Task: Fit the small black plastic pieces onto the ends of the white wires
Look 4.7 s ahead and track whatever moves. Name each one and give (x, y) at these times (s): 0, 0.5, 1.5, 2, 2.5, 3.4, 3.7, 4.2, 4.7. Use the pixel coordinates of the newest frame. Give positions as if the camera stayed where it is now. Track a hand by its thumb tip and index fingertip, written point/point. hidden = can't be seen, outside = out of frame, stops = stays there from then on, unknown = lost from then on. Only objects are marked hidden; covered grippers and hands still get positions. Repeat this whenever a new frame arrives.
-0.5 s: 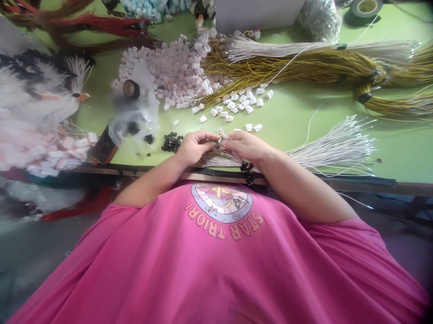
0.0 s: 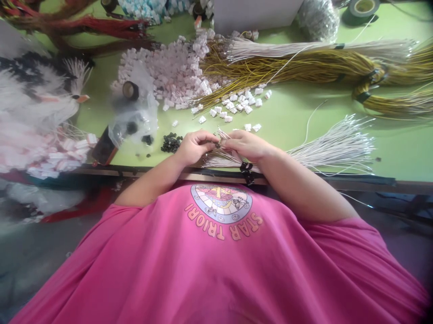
left hand: (217, 147)/(218, 142) (217, 146)/(216, 141) (218, 148)/(221, 147) (182, 137)/(185, 136) (207, 141)/(207, 140) (215, 145)/(214, 140) (216, 145)/(214, 141) (216, 147)/(215, 143) (217, 149)/(217, 146)
right hand: (221, 145)/(227, 151) (219, 143)/(224, 151) (220, 147)/(229, 151) (225, 144)/(222, 142) (223, 146)/(225, 149) (223, 147)/(225, 149) (224, 147)/(226, 150) (224, 146)/(226, 150) (220, 149)/(224, 153)

